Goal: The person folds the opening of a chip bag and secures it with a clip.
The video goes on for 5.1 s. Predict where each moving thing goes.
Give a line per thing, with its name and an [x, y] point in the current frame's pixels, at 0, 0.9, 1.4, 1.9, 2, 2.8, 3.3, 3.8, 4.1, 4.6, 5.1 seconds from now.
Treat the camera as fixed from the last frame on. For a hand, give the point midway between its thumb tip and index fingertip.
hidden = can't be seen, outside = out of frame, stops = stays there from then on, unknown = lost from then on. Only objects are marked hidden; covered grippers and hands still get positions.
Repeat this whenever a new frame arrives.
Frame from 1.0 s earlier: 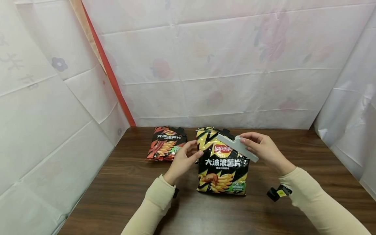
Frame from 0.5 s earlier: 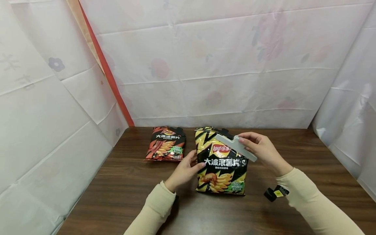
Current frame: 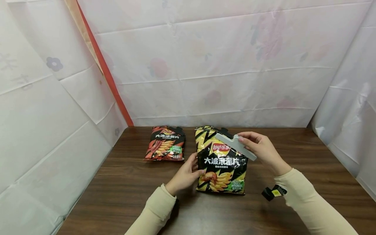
large black and yellow chip bag: [222, 164] [220, 165] [220, 165] [221, 165] [221, 165] [225, 164] [231, 162] [238, 160] [243, 158] [250, 157] [256, 155]
light gray plastic bag clip: [236, 145] [236, 145] [235, 145] [236, 145] [236, 145] [239, 145] [246, 143] [252, 141] [256, 140] [265, 138] [269, 137]
left hand: [198, 161] [197, 162] [197, 161] [197, 162] [197, 162] [201, 161] [208, 159] [214, 158] [218, 159] [226, 158] [231, 161]
right hand: [234, 137] [240, 141] [243, 149] [239, 160] [237, 162] [235, 165] [242, 162] [249, 159] [252, 158] [262, 156] [268, 154]

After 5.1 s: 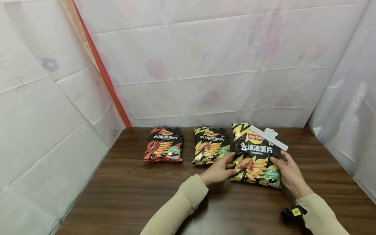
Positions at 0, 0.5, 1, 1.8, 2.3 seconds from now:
large black and yellow chip bag: [256, 155] [261, 152] [263, 150] [261, 148] hidden
left hand: [232, 161] [238, 163] [242, 166] [245, 165] unknown
right hand: [268, 154] [273, 151] [275, 147] [275, 143] unknown

